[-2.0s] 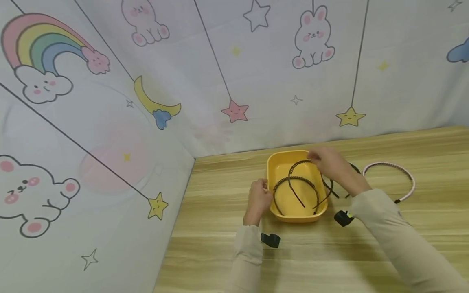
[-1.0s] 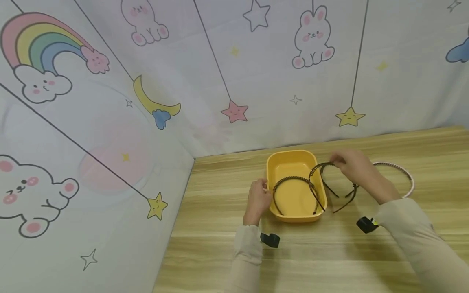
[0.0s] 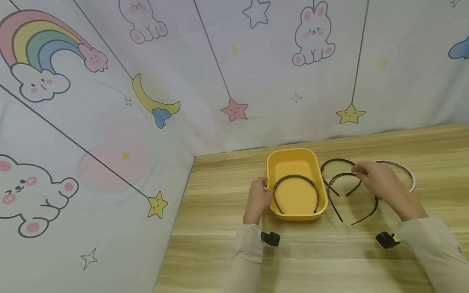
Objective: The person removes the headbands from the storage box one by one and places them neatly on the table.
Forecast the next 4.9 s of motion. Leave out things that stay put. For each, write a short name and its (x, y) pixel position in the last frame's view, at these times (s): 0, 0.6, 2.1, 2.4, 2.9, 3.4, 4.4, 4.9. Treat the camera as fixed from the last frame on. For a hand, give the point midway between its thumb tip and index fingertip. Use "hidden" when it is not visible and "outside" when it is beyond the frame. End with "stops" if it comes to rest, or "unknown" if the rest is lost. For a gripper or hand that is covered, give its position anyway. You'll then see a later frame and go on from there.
black toothed headband: (349, 173) (348, 189) (346, 198) stops
right hand: (347, 171) (345, 186) (338, 183) (327, 175) (316, 165) (302, 163) (291, 166) (289, 165)

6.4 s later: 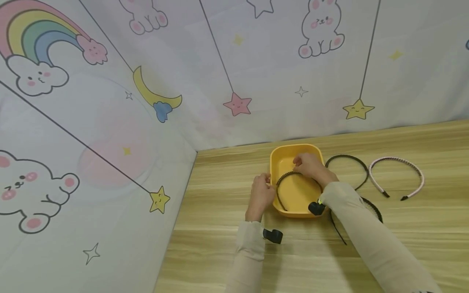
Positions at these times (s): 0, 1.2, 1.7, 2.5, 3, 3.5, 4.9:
brown patterned headband: (297, 173) (297, 173) (298, 172) (297, 171) (296, 167) (295, 162) (295, 155)
right hand: (289, 165) (290, 170) (290, 170) (289, 169) (289, 165) (288, 160) (291, 152)

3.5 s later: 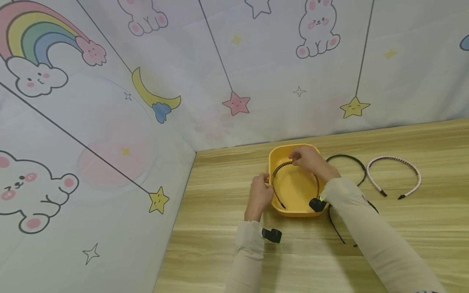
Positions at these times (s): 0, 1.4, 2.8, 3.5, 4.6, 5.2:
brown patterned headband: (293, 162) (294, 154) (308, 149) (317, 149) (340, 154) (354, 157)
right hand: (286, 160) (290, 152) (305, 147) (315, 148) (338, 152) (351, 155)

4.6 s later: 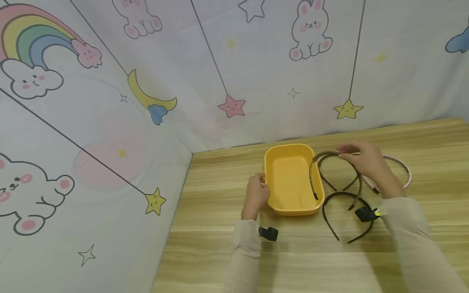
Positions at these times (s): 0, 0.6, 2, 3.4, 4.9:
brown patterned headband: (333, 153) (347, 156) (380, 174) (402, 190) (404, 197)
right hand: (332, 151) (344, 154) (374, 172) (394, 188) (396, 195)

